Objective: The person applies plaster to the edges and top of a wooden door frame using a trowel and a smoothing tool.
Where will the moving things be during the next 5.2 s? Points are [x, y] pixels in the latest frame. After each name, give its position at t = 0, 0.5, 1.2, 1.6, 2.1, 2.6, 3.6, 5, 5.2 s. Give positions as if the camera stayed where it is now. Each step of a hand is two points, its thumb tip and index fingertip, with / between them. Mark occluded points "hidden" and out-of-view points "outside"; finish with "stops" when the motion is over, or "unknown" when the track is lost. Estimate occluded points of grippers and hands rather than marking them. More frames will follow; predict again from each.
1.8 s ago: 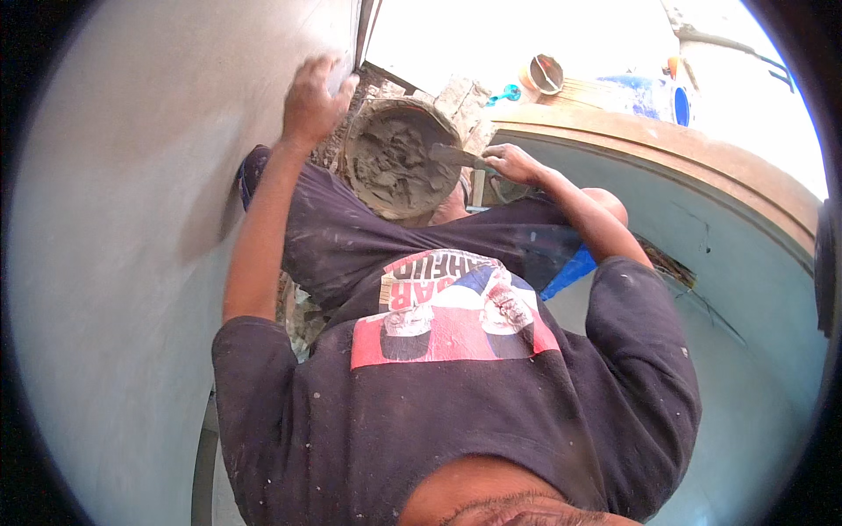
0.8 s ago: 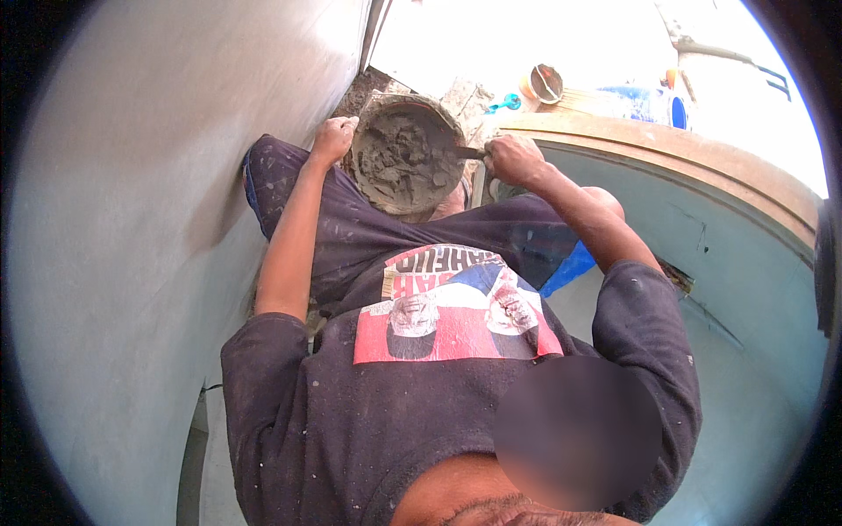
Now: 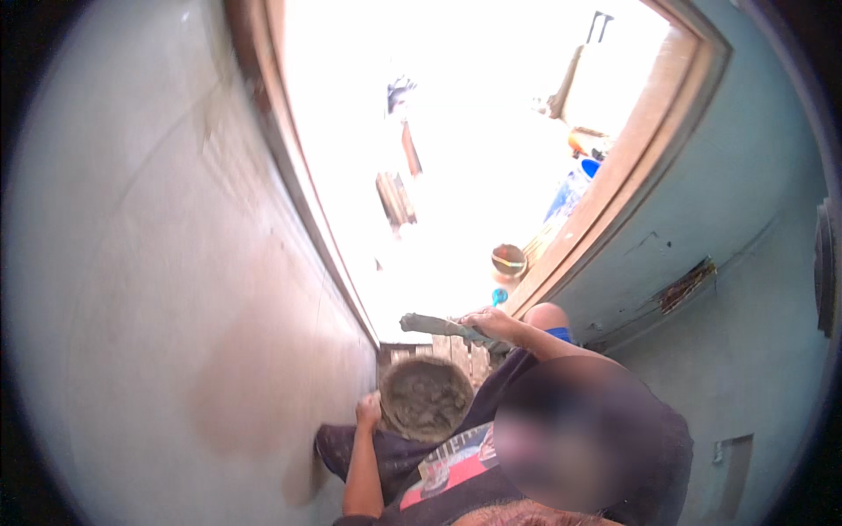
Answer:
narrow plastering trowel: [445, 327] [606, 124] hidden hidden hidden outside outside outside outside
left hand: [377, 392]/[377, 399] [371, 391]/[369, 396] [267, 299]/[260, 287] [269, 294]/[265, 287] [268, 296]/[263, 289] [272, 294]/[266, 285] stops
right hand: [466, 319]/[458, 329] [626, 155]/[610, 136] unknown

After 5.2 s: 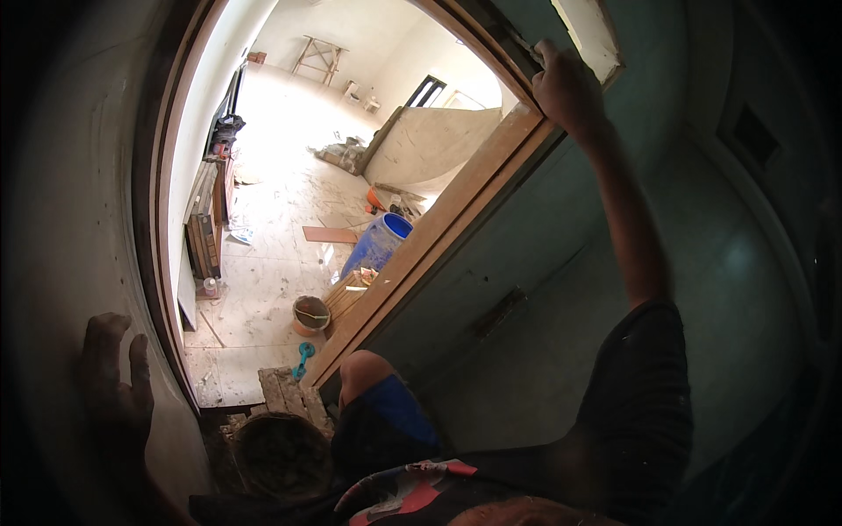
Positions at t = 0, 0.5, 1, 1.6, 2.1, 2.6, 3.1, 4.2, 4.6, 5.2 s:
narrow plastering trowel: [530, 51] [532, 54] [527, 37] outside outside [528, 1] [529, 10] outside outside outside
right hand: [544, 66]/[541, 49] [546, 70]/[545, 52] [542, 54]/[538, 36] outside outside [541, 6]/outside [543, 22]/[547, 8] [518, 12]/outside outside outside

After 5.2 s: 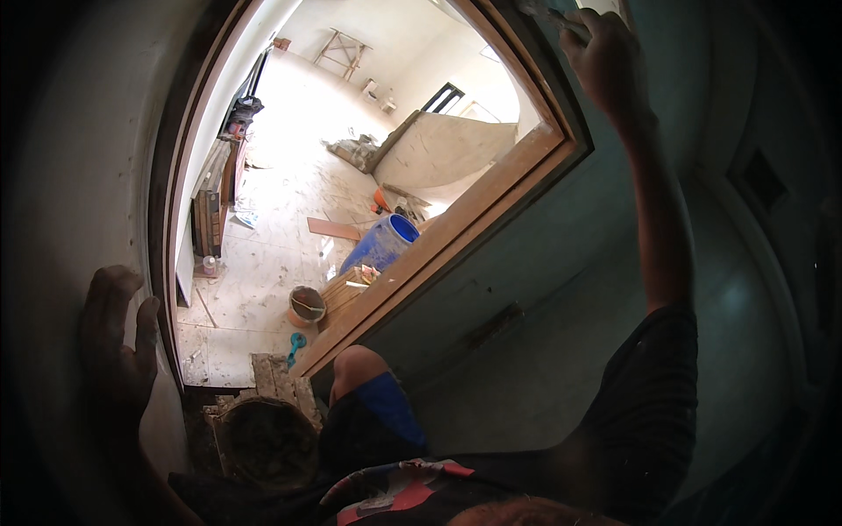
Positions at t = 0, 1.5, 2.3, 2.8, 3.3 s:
narrow plastering trowel: [556, 17] [570, 11] [583, 67] [592, 85] [595, 83]
right hand: [565, 26]/[571, 15] [577, 11]/[581, 8] [598, 74]/[602, 65] [603, 93]/[606, 84] [608, 94]/[611, 85]

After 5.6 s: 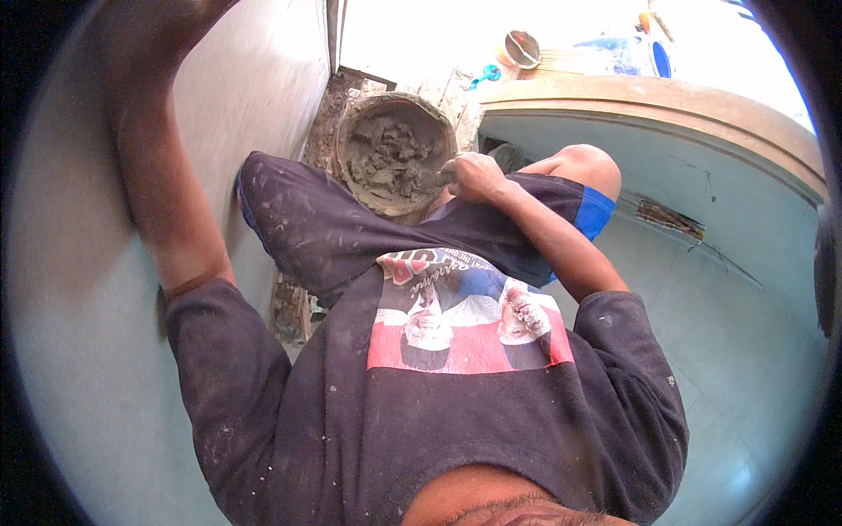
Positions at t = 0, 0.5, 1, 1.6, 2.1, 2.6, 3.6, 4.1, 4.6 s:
narrow plastering trowel: [443, 176] [421, 179] [415, 187] [420, 176] [556, 122] hidden hidden hidden hidden
right hand: [454, 188]/[445, 171] [441, 185]/[431, 177] [435, 192]/[422, 177] [444, 185]/[438, 166] [583, 170]/[584, 141] unknown

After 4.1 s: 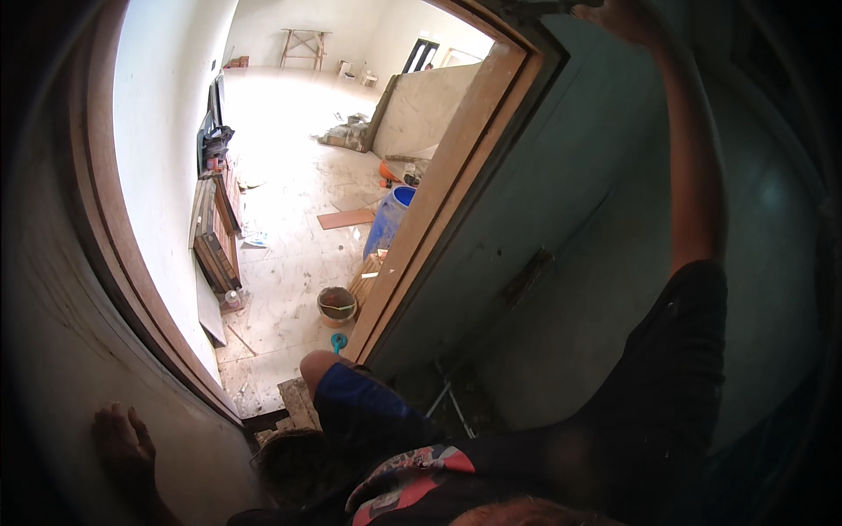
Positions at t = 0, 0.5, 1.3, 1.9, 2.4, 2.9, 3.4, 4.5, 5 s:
narrow plastering trowel: [555, 8] [560, 15] [566, 23] [568, 45] [552, 28] [539, 22] [545, 8] hidden outside
right hand: [582, 10]/outside outside [586, 31]/[593, 20] [578, 55]/[587, 45] [565, 37]/[574, 28] [555, 32]/[565, 19] [554, 14]/[565, 4] outside outside

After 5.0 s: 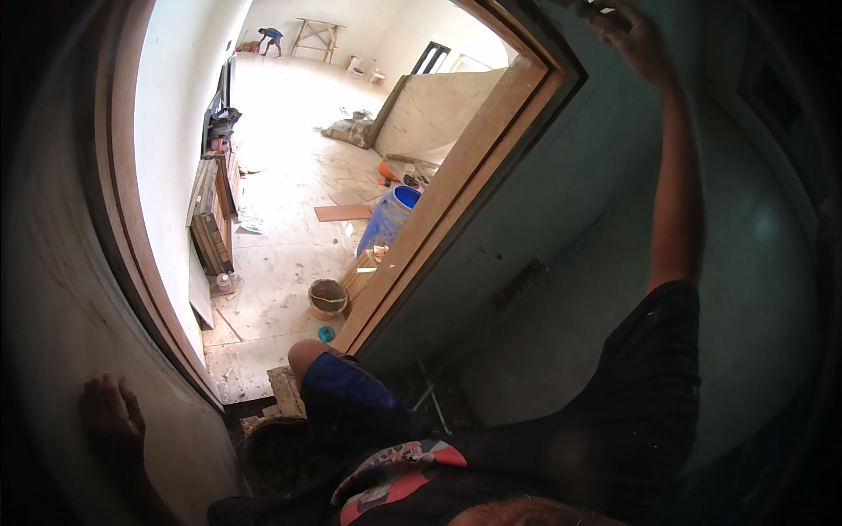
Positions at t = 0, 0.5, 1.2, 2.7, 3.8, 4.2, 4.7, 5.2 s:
narrow plastering trowel: [589, 9] [564, 4] hidden [581, 9] [589, 32] [571, 27] [594, 53] [578, 56]
right hand: [591, 19]/[591, 16] [567, 10]/[563, 6] outside [578, 8]/outside [574, 30]/[584, 22] [562, 27]/[573, 18] [582, 51]/[595, 45] [578, 66]/[586, 57]

